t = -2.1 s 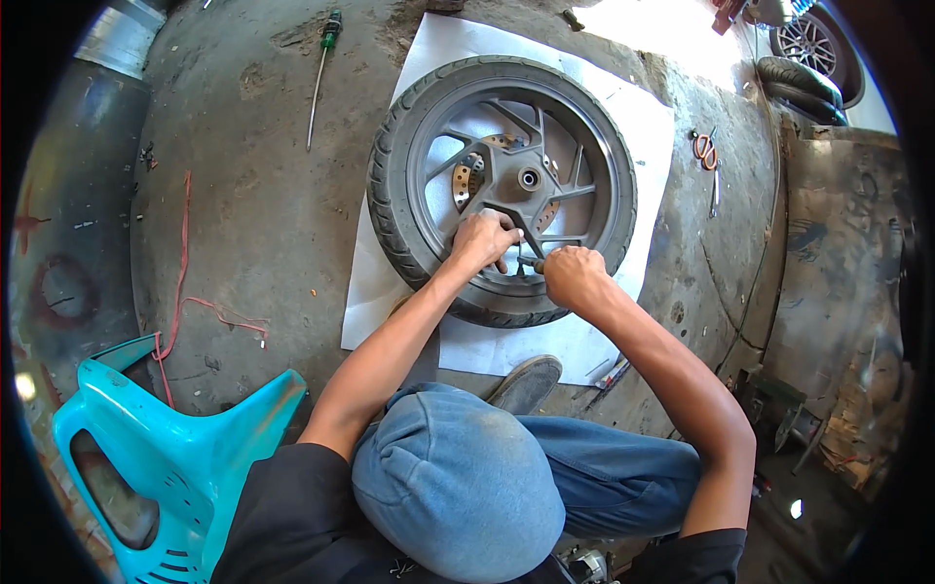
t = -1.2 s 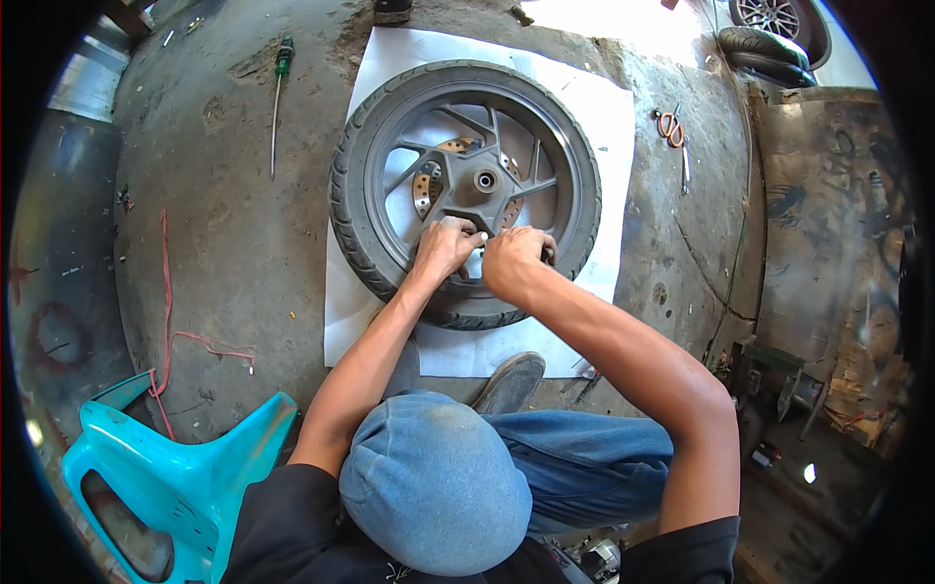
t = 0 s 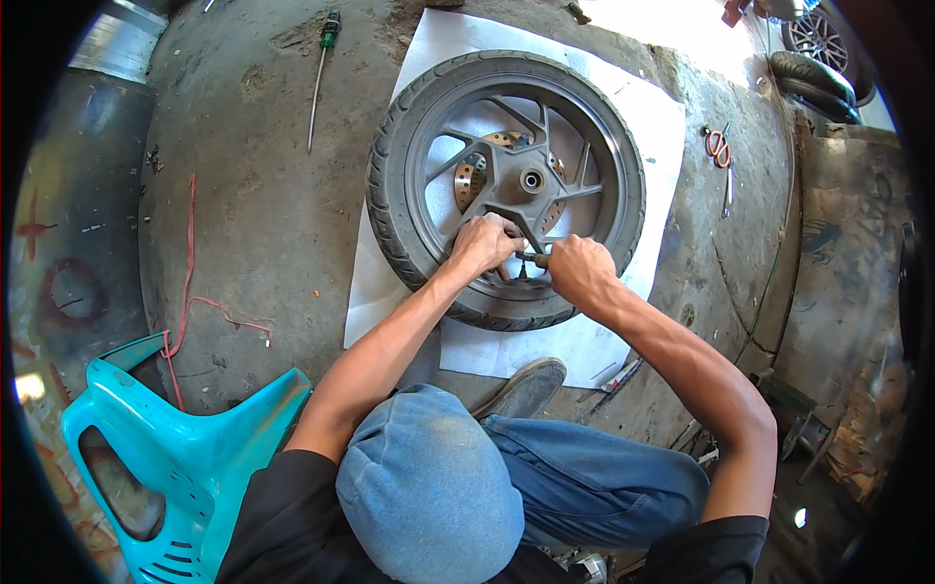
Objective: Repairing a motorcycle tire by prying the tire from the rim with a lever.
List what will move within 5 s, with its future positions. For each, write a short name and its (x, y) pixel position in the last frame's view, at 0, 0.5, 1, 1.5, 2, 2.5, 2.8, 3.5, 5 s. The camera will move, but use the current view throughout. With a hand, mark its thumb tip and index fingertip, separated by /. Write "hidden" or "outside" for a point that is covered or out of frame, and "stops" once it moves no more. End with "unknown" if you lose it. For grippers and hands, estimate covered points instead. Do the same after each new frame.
dark-handled pliers: (538, 260) (539, 262) (537, 266) (569, 262) (616, 334) (614, 321) (588, 345) stops
left hand: (528, 244)/(519, 242) (527, 245)/(513, 242) (529, 245)/(518, 242) (529, 244)/(516, 243) (532, 252)/(521, 255) (529, 253)/(511, 257) (523, 249)/(514, 255) (500, 253)/(501, 259) (506, 255)/(511, 259)
right hand: (555, 270)/(563, 267) (560, 276)/(564, 272) (552, 272)/(560, 273) (589, 276)/(589, 265) (607, 344)/(608, 341) (588, 324)/(603, 305) (530, 246)/(537, 253) (515, 245)/(523, 254) (519, 245)/(525, 251)

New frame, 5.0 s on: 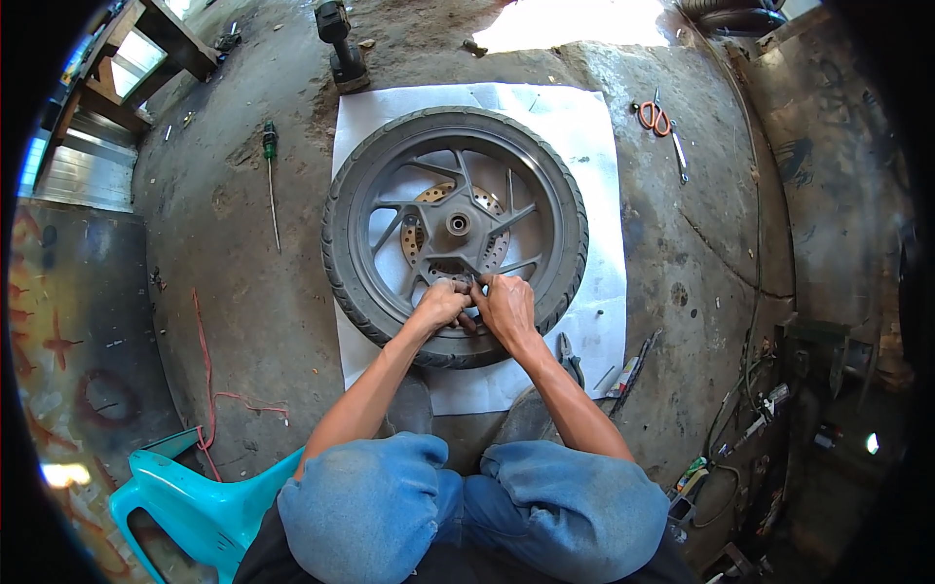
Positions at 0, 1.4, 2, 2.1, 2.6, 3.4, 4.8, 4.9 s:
left hand: (470, 297)/(478, 300) (477, 298)/(476, 299) (476, 297)/(478, 300) (476, 298)/(478, 301) (477, 294)/(480, 298) (472, 295)/(476, 295) (469, 280)/(465, 285) (467, 280)/(463, 284)
right hand: (475, 286)/(484, 289) (476, 286)/(486, 285) (476, 285)/(484, 284) (475, 285)/(484, 286) (476, 282)/(486, 286) (469, 283)/(478, 282) (513, 266)/(508, 273) (519, 268)/(513, 273)

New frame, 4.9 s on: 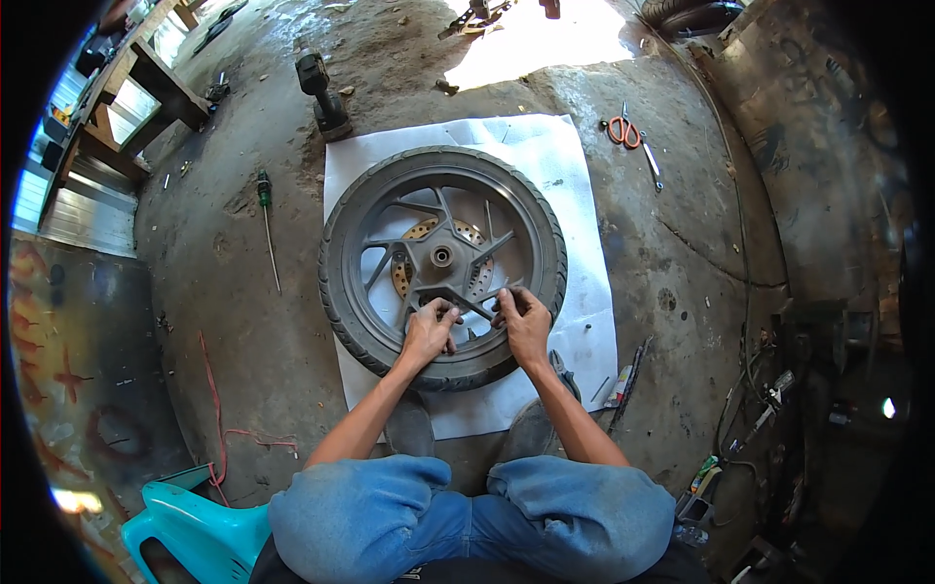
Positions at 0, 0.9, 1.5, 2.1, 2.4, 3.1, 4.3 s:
left hand: (456, 309)/(453, 314) (385, 305)/(383, 305) (393, 298)/(384, 289) (482, 375)/(492, 363) (365, 295)/(350, 275) (329, 292)/(314, 293) (332, 261)/(316, 264)
right hand: (502, 292)/(498, 299) (570, 354)/(572, 345) (582, 363)/(576, 359) (530, 355)/(520, 373) (590, 342)/(583, 346) (548, 300)/(566, 299) (548, 260)/(567, 255)

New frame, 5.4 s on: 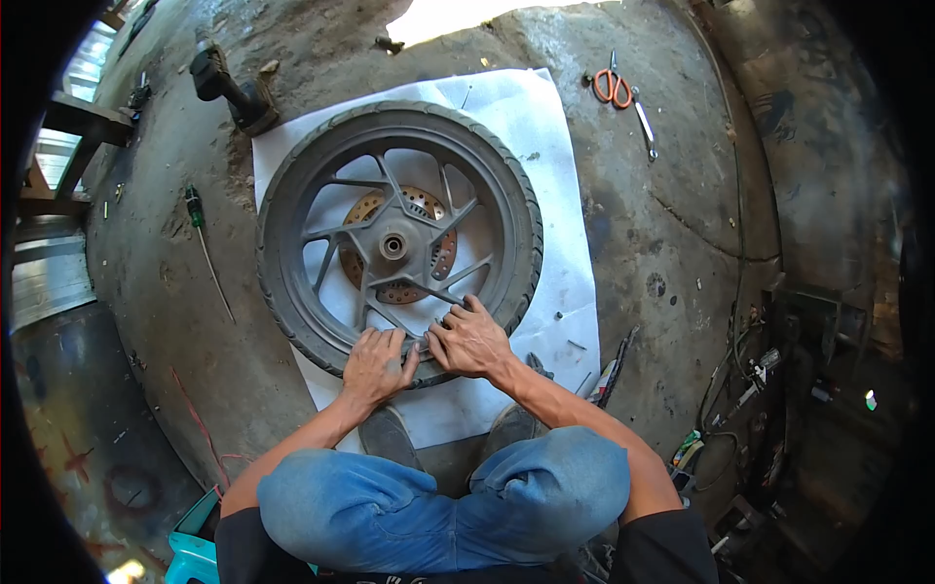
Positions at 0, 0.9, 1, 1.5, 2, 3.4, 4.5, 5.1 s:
motorcycle wheel with tire: (399, 244) (423, 256) (415, 258) (406, 261) (402, 251) (417, 248) (404, 243) (414, 239)
flat-tipped steel tire lever: (615, 371) (615, 371) (612, 366) (620, 379) (509, 383) (490, 368) (500, 359) (488, 369)
left hand: (415, 348)/(402, 340) (406, 329)/(390, 321) (404, 332)/(386, 321) (424, 351)/(407, 311) (466, 346)/(438, 301) (450, 361)/(442, 322) (463, 352)/(449, 321) (459, 354)/(449, 324)
right hand: (433, 339)/(445, 335) (612, 392)/(630, 388) (601, 398)/(621, 392) (615, 403)/(627, 395) (534, 401)/(526, 375) (511, 403)/(495, 374) (515, 378)/(511, 363) (486, 393)/(488, 363)

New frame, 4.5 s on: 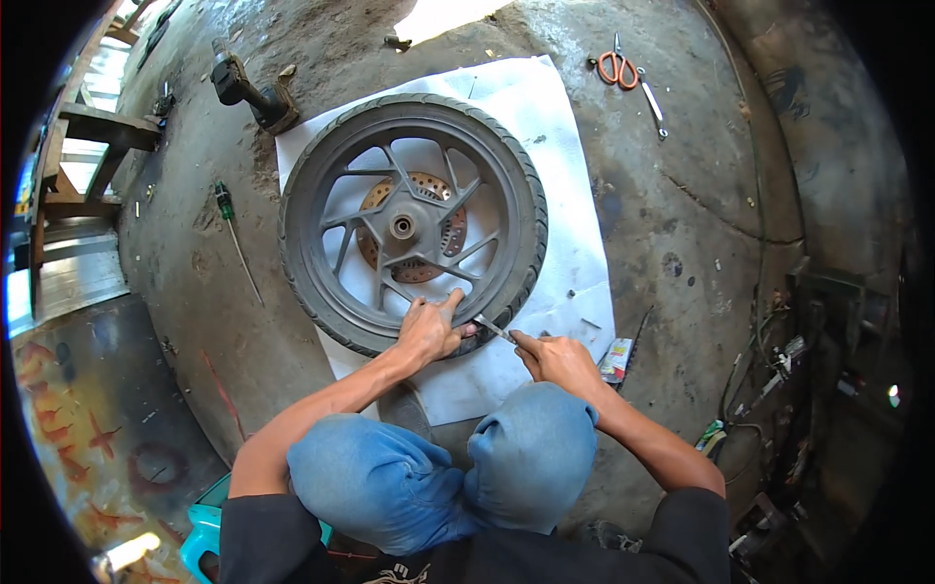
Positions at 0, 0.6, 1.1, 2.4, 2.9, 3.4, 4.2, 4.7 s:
flat-tipped steel tire lever: (504, 334) (497, 347) (498, 334) (512, 350) (491, 369) (482, 357) stops
dark thin tire lever: (636, 343) (636, 343) (636, 343) (636, 343) (636, 343) (636, 343) (632, 342) (646, 363)
left hand: (473, 330)/(461, 301) (470, 332)/(460, 304) (470, 332)/(458, 304) (494, 303)/(464, 267) (478, 319)/(453, 282) (472, 320)/(447, 283) (477, 322)/(454, 301) (476, 322)/(450, 295)
right hand: (521, 354)/(518, 340) (499, 372)/(499, 342) (510, 367)/(503, 338) (511, 349)/(518, 345) (492, 370)/(497, 355) (488, 362)/(501, 342) (628, 361)/(645, 356) (644, 358)/(652, 350)

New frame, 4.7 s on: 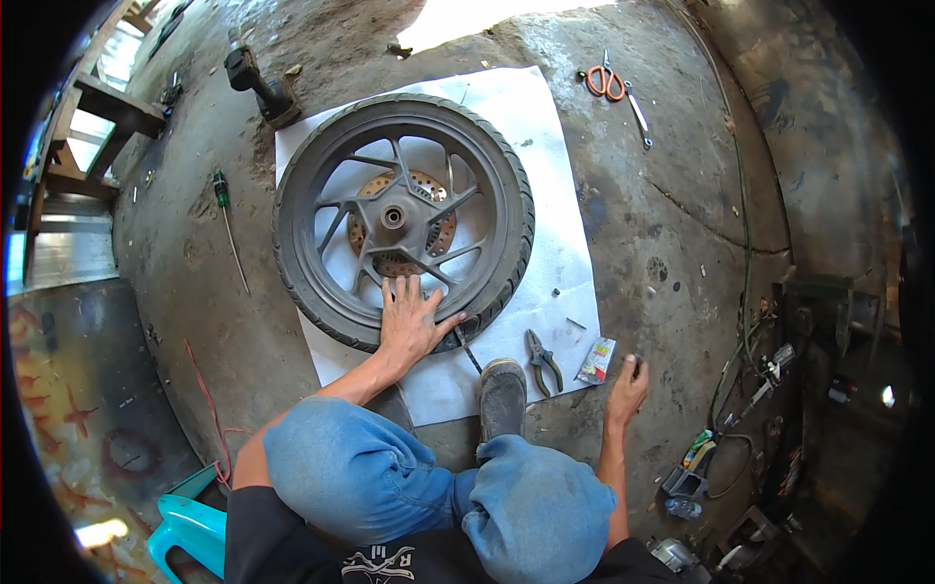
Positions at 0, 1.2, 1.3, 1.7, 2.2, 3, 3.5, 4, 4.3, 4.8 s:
dark thin tire lever: (636, 368) (512, 329) (509, 327) (510, 332) (500, 315) (504, 333) (515, 312) (521, 320) (550, 288) (526, 311)
left hand: (466, 320)/(441, 293) (474, 332)/(463, 288) (474, 333)/(462, 290) (479, 331)/(469, 292) (472, 327)/(466, 286) (465, 324)/(474, 263) (468, 321)/(468, 257) (476, 326)/(474, 254) (488, 311)/(472, 254) (496, 309)/(470, 268)
right hand: (633, 364)/(641, 357) (523, 360)/(516, 338) (524, 356)/(516, 335) (522, 360)/(516, 338) (511, 340)/(504, 323) (515, 358)/(509, 332) (530, 329)/(522, 311) (553, 329)/(542, 312) (582, 298)/(570, 283) (540, 330)/(535, 315)

